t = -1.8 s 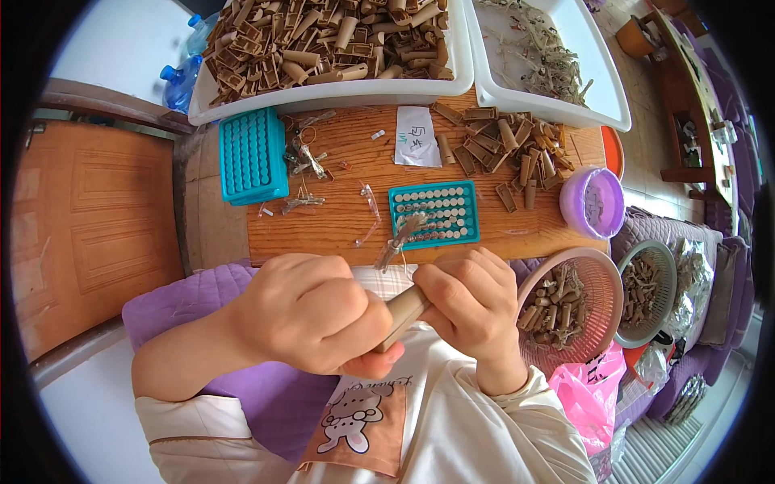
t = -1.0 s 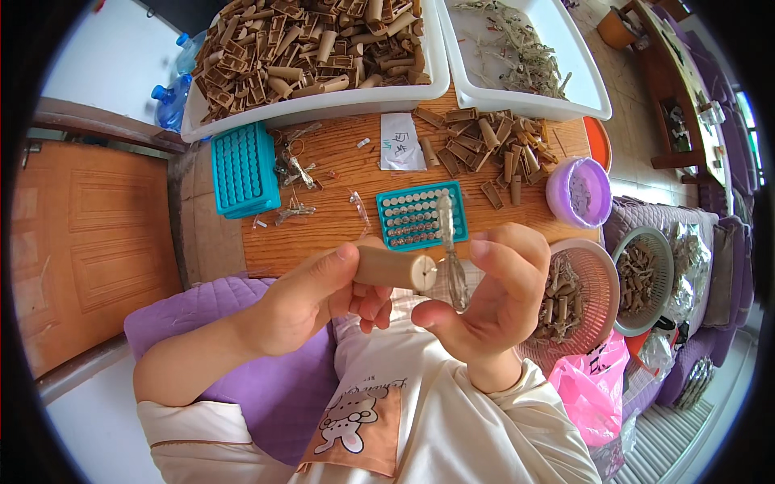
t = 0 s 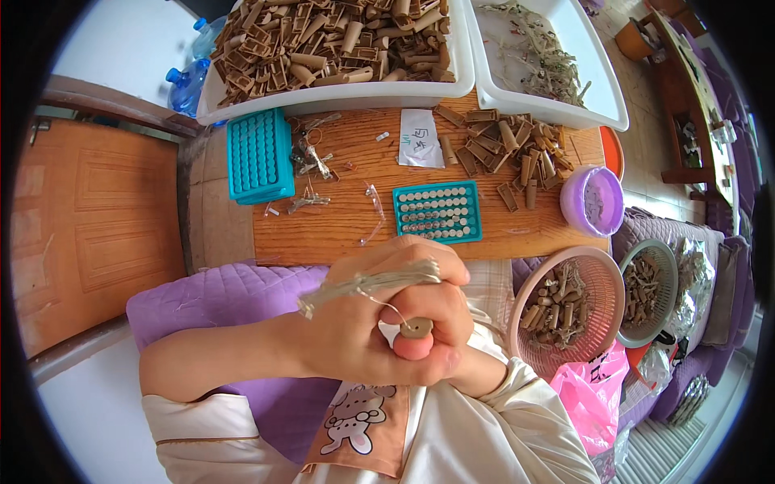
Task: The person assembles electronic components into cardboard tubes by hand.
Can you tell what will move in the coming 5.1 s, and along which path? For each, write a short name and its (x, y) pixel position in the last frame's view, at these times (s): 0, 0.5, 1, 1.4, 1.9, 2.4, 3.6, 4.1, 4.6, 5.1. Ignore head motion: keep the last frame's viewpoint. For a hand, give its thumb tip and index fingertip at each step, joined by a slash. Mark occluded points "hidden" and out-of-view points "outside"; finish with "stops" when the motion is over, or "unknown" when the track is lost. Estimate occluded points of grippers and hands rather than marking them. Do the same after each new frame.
brown cork-shaped tube with attached LED wire: (415, 327) (456, 254) (391, 228) (408, 250) (408, 260) (411, 266) (415, 277) (408, 271) (414, 272) (414, 282)
small clear plastic tab: hidden hidden hidden hidden hidden (601, 191) (442, 270) (439, 266) (436, 263) (438, 278)
left hand: (452, 371)/(461, 270) (436, 346)/(416, 197) (385, 225)/(402, 189) (410, 256)/(421, 227) (413, 266)/(422, 241) (417, 273)/(424, 242) (416, 260)/(434, 241) (411, 254)/(426, 241) (419, 251)/(434, 243) (416, 263)/(436, 246)
right hand: (411, 356)/(389, 303) (498, 259)/(464, 222) (441, 312)/(426, 294) (591, 195)/(591, 184) (588, 196)/(586, 187) (606, 193)/(601, 190) (460, 275)/(463, 259) (438, 269)/(441, 254) (445, 276)/(457, 265) (443, 296)/(463, 283)

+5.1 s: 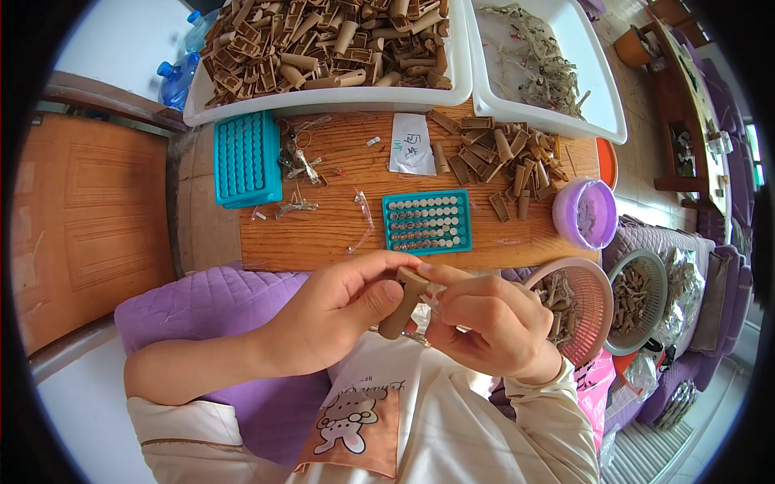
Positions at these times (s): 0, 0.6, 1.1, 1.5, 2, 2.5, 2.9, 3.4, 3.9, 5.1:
brown cork-shaped tube with attached LED wire: (402, 302) (401, 295) (400, 294) (529, 296) hidden hidden hidden hidden hidden hidden
brown half-tube shell: hidden hidden hidden hidden hidden (367, 51) (349, 133) (344, 158) (352, 242) (407, 221)
brown half-tube shell: hidden hidden hidden hidden hidden (366, 114) (362, 194) stops
LED wire bundle with switch board: hidden hidden hidden hidden hidden hidden hidden hidden (569, 39) (490, 193)
left hand: (405, 287)/(426, 263) (404, 292)/(408, 259) (406, 287)/(412, 259) (411, 235)/(426, 178) (339, 70)/(348, 57) (374, 74)/(370, 46) (377, 148)/(363, 133) (365, 166)/(343, 166) (370, 252)/(369, 237) (465, 233)/(432, 166)
right hand: (431, 316)/(452, 306) (438, 296)/(443, 293) (438, 297)/(429, 285) (543, 312)/(538, 296) (587, 218)/(580, 197) (523, 88)/(520, 82) (543, 49)/(542, 47) outside (571, 38)/(570, 31) (536, 197)/(511, 159)

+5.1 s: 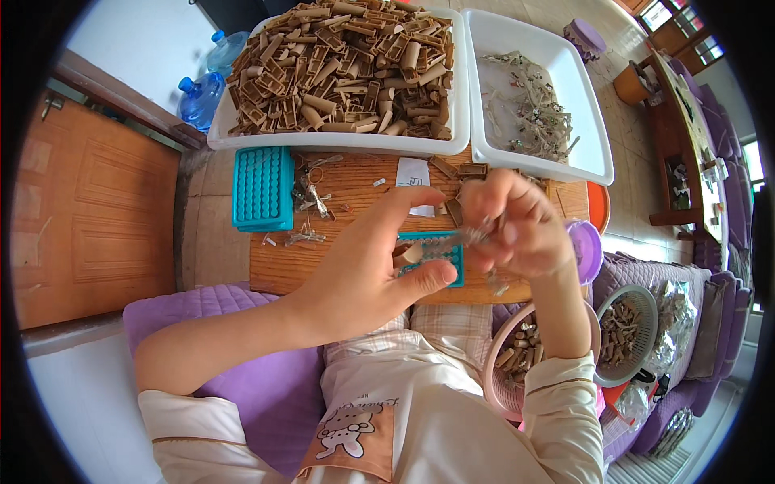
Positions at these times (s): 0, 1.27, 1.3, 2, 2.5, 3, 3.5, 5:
brown half-tube shell: (408, 254) (365, 256) (365, 255) (369, 296) (374, 295) (368, 281) (374, 281) (381, 264)
LED wire bundle with switch board: (475, 235) (444, 273) (443, 274) (440, 287) (450, 259) (442, 273) (460, 274) (459, 281)
LED wire bundle with switch board: (446, 244) (422, 255) (422, 255) (423, 280) (426, 281) (422, 271) (424, 271) (416, 277)
left hand: (453, 265)/(431, 211) (423, 270)/(419, 254) (422, 270)/(418, 255) (402, 272)/(407, 264) (413, 289)/(408, 277) (415, 284)/(402, 273) (415, 287)/(408, 273) (425, 276)/(418, 281)
right hand: (511, 237)/(492, 208) (437, 303)/(449, 241) (437, 304)/(449, 242) (453, 288)/(461, 256) (448, 279)/(459, 268) (449, 292)/(470, 211) (431, 300)/(449, 258) (465, 300)/(473, 272)

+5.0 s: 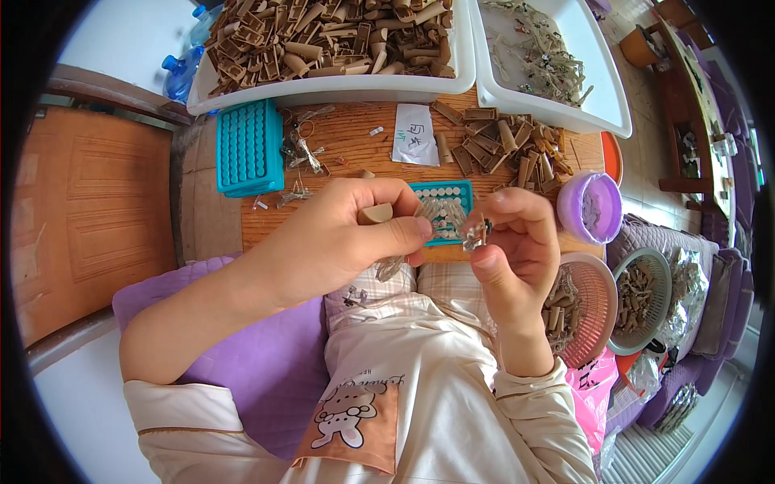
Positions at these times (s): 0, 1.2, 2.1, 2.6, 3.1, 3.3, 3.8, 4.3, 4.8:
brown half-tube shell: (374, 215) hidden (379, 217) (378, 267) (346, 277) (373, 266) (373, 270) (356, 231) (349, 219)
LED wire bundle with switch board: (475, 232) (475, 224) (497, 234) (420, 292) (421, 299) (423, 291) (384, 284) (368, 251) (356, 235)
LED wire bundle with switch board: (419, 230) (381, 202) (420, 155) (436, 136) stops
left hand: (431, 228)/(422, 235) (392, 168)/(395, 178) (399, 225)/(404, 217) (384, 293)/(404, 248) (387, 310)/(388, 268) (389, 289)/(402, 237) (387, 336)/(393, 245) (346, 232)/(358, 179) (325, 207)/(341, 164)
right hand: (483, 256)/(491, 221) (463, 239)/(480, 221) (499, 238)/(502, 219) (411, 295)/(437, 288) (408, 299)/(436, 292) (417, 298)/(442, 290) (392, 312)/(403, 297) (383, 266)/(402, 238) (364, 256)/(392, 210)

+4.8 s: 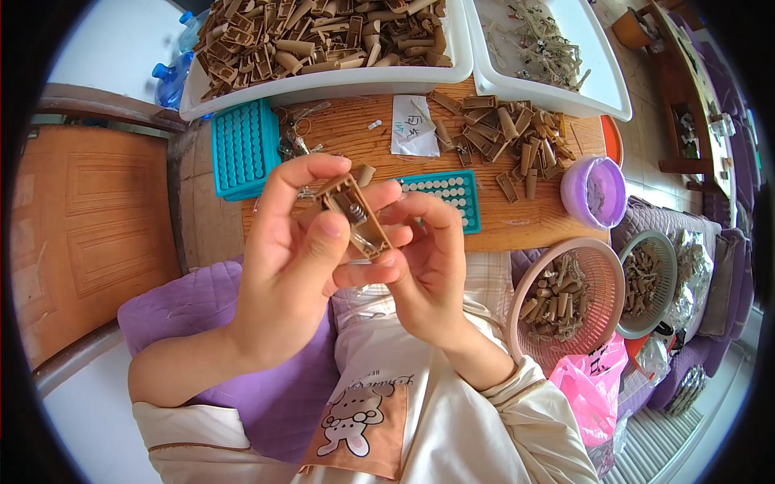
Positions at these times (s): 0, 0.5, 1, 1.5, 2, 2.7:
brown half-tube shell: (355, 218) (376, 219) (398, 236) (377, 234) (397, 262) (384, 278)
LED wire bundle with switch board: (362, 234) (379, 225) (389, 242) (389, 232) (410, 259) hidden
stack of silver button batteries: hidden hidden hidden (466, 223) (429, 264) (399, 264)
left hand: (329, 207)/(343, 161) (370, 229)/(378, 178) (401, 254)/(402, 210) (374, 222)/(382, 193) (400, 264)/(402, 227) (392, 270)/(406, 256)
right hand: (371, 254)/(397, 205) (382, 254)/(413, 180) (363, 243)/(390, 190) (471, 225)/(477, 214) (431, 264)/(439, 248) (415, 291)/(409, 273)

